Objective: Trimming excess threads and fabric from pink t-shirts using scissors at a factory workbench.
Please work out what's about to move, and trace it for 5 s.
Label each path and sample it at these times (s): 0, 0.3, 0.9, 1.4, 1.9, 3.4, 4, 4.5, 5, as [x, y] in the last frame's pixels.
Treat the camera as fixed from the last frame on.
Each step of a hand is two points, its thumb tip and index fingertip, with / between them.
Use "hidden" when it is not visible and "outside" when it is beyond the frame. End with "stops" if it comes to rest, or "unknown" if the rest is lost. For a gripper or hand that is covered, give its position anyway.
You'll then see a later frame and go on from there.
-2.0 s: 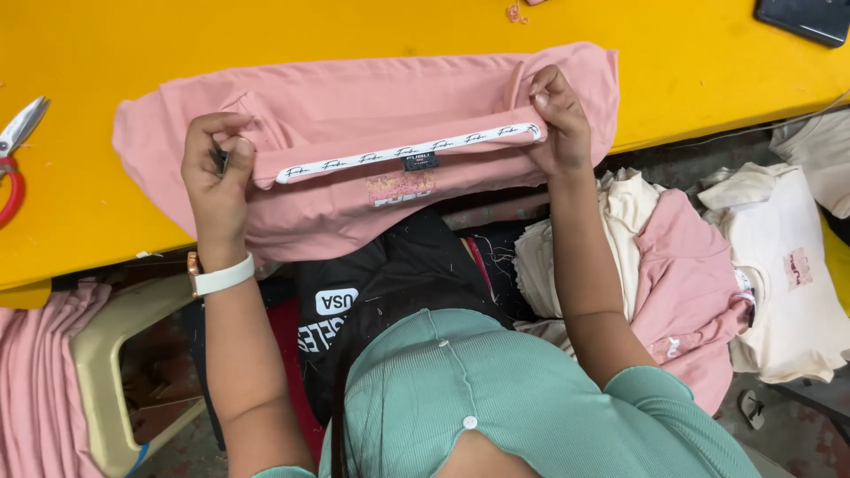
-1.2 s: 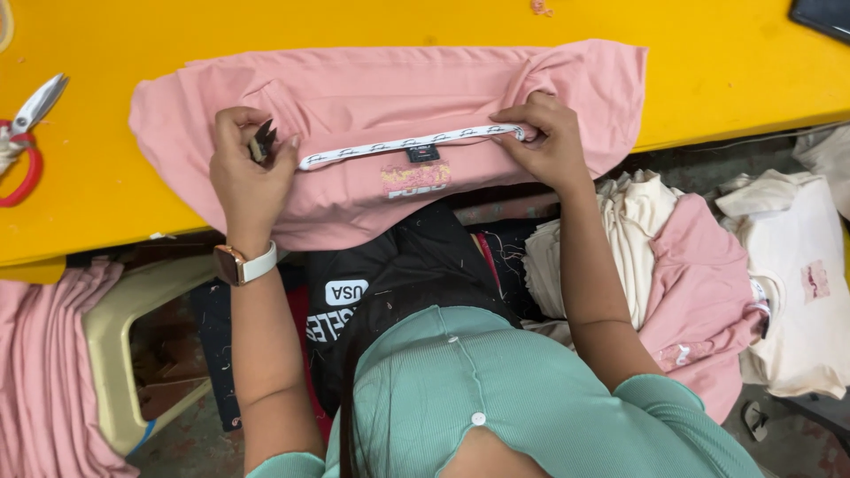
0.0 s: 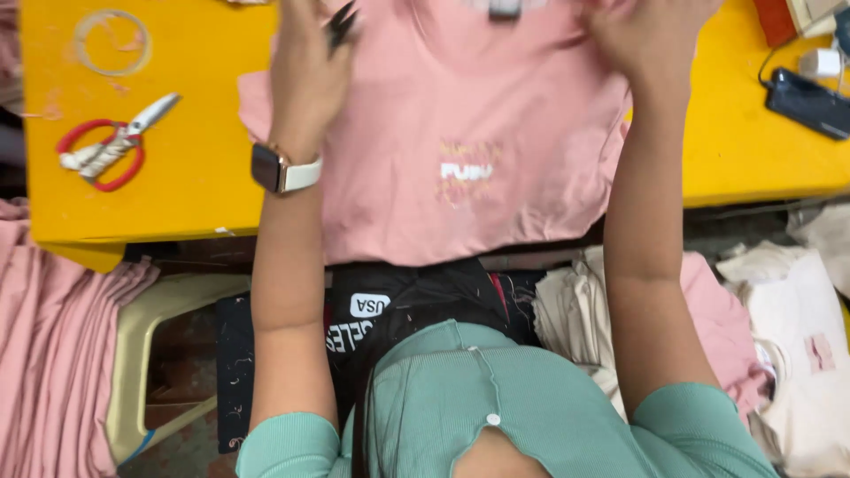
pink FUBU t-shirt: [465, 133] [443, 144] [459, 139] [464, 138] [458, 141] [468, 137] [457, 151] [451, 150] [464, 157]
black thread snips: [339, 27] [276, 67] [182, 129] stops
left hand: [341, 34]/outside [229, 96]/[198, 87] [341, 54]/[330, 28] [398, 81]/[404, 78] [347, 128]/[354, 130] [346, 203]/[342, 159] [398, 229]/[399, 197] [377, 204]/[391, 189] [305, 120]/[317, 95]
right hand: [567, 19]/outside [439, 112]/[439, 97] [374, 94]/[382, 37] [451, 206]/[438, 202] [442, 142]/[450, 161] [535, 169]/[517, 155] [570, 163]/[548, 198] [533, 171]/[526, 193] [453, 143]/[447, 100]

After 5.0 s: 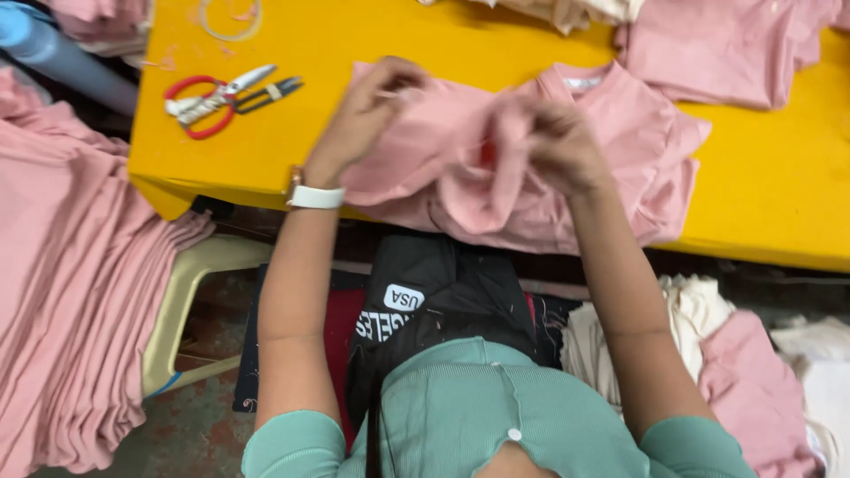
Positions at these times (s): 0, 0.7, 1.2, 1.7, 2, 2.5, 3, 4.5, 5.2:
pink FUBU t-shirt: [531, 159] [563, 136] [557, 136] [552, 135] [552, 136] [552, 134] [552, 132] [572, 118] [559, 125]
red-handled scissors: [216, 102] [253, 132] [472, 215] [481, 208] [483, 207] [490, 202] [491, 199] [461, 86] [394, 140]
left hand: [389, 98]/[406, 76] [269, 160]/[268, 131] [468, 242]/[467, 208] [473, 230]/[475, 200] [476, 233]/[479, 200] [486, 229]/[489, 192] [485, 225]/[491, 189] [497, 96]/[482, 90] [424, 165]/[409, 145]
right hand: [526, 143]/[528, 100] [507, 156]/[535, 114] [523, 179]/[551, 137] [516, 178]/[553, 131] [517, 176]/[555, 131] [518, 175]/[557, 129] [514, 172]/[553, 126] [629, 54]/[623, 13] [445, 152]/[445, 136]

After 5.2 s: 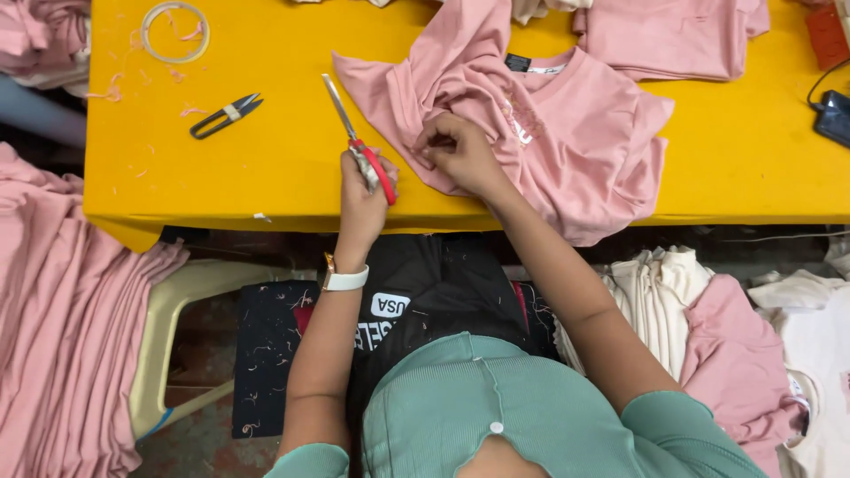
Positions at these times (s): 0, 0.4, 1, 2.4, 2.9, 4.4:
red-handled scissors: [361, 150] [422, 209] [440, 213] [443, 207] [447, 209] [452, 207]
left hand: [395, 173]/[377, 155] [427, 237]/[420, 205] [438, 238]/[435, 206] [435, 232]/[436, 198] [440, 237]/[442, 205] [444, 237]/[445, 199]
right hand: [414, 157]/[412, 142] [469, 170]/[478, 127] [483, 165]/[508, 98] [473, 169]/[505, 113] [479, 168]/[500, 127] [480, 171]/[507, 119]

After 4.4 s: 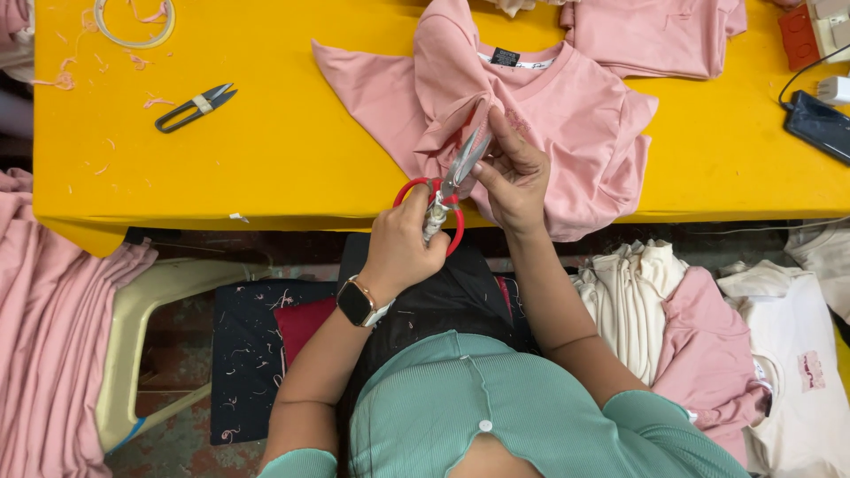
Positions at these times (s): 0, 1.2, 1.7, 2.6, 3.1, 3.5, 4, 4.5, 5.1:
pink FUBU t-shirt: [507, 113] [508, 113] [506, 111] [507, 112] [507, 111] [507, 112] [507, 112] [446, 142] [467, 141]
red-handled scissors: [441, 202] [433, 205] [437, 198] [434, 202] [436, 200] [438, 197] [392, 142] [169, 88] [183, 107]
left hand: [434, 233]/[434, 194] [426, 235]/[430, 203] [432, 231]/[434, 193] [429, 234]/[434, 199] [431, 230]/[432, 195] [433, 228]/[435, 197] [412, 167]/[401, 127] [158, 90]/[133, 85] [589, 172]/[570, 96]
right hand: [470, 165]/[499, 112] [469, 156]/[491, 115] [462, 162]/[486, 114] [470, 155]/[490, 113] [462, 162]/[484, 112] [460, 164]/[483, 111] [459, 173]/[481, 108] [689, 116]/[688, 96] [712, 109]/[718, 122]

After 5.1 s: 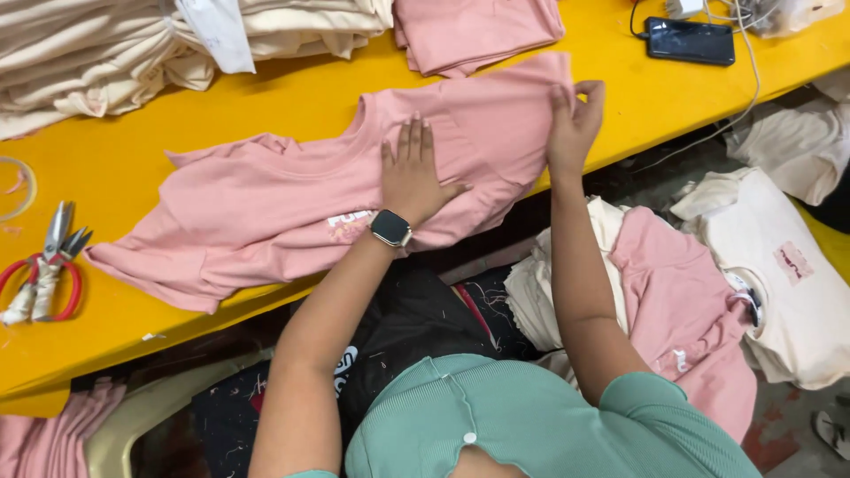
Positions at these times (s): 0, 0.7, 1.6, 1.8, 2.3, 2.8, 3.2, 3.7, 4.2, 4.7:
pink FUBU t-shirt: [352, 193] [332, 209] [335, 211] [331, 204] [334, 208] [328, 212] [323, 213] [324, 219] [319, 223] [328, 216]
left hand: [471, 181]/[426, 120] [308, 215]/[291, 185] [348, 239]/[350, 226] [412, 262]/[407, 249] [419, 239]/[421, 225] [335, 240]/[333, 201] [331, 247]/[331, 203] [379, 275]/[396, 241] [338, 251]/[344, 231] [312, 270]/[312, 246]
right hand: [549, 90]/[561, 98] [420, 187]/[403, 166] [510, 233]/[510, 230] [514, 228]/[516, 224] [526, 236]/[532, 238] [522, 211]/[513, 204] [537, 202]/[519, 190] [561, 194]/[551, 230] [522, 213]/[511, 230] [471, 209]/[498, 138]

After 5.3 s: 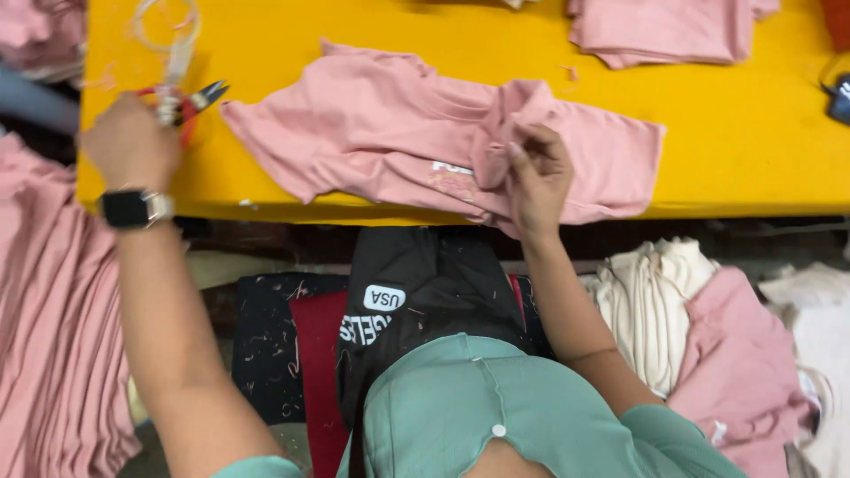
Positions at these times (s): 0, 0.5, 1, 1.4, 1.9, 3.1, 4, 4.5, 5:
pink FUBU t-shirt: [432, 143] [444, 139] [441, 138] [436, 140] [431, 139] [425, 138] [429, 138] [453, 147] [459, 138]
red-handled scissors: [170, 96] [443, 224] [475, 219] [482, 221] [490, 216] [493, 212] [480, 198] [514, 215] [510, 143]
left hand: [176, 118]/[138, 106] [441, 245]/[442, 221] [465, 244]/[467, 217] [470, 249]/[475, 220] [477, 244]/[481, 212] [482, 244]/[485, 208] [481, 225]/[481, 196] [521, 240]/[520, 216] [542, 178]/[526, 138]
right hand: [509, 146]/[527, 130] [522, 178]/[543, 141] [525, 187]/[556, 142] [529, 187]/[553, 150] [527, 186]/[561, 142] [523, 188]/[555, 143] [526, 184]/[560, 134] [621, 164]/[603, 101] [628, 165]/[639, 92]

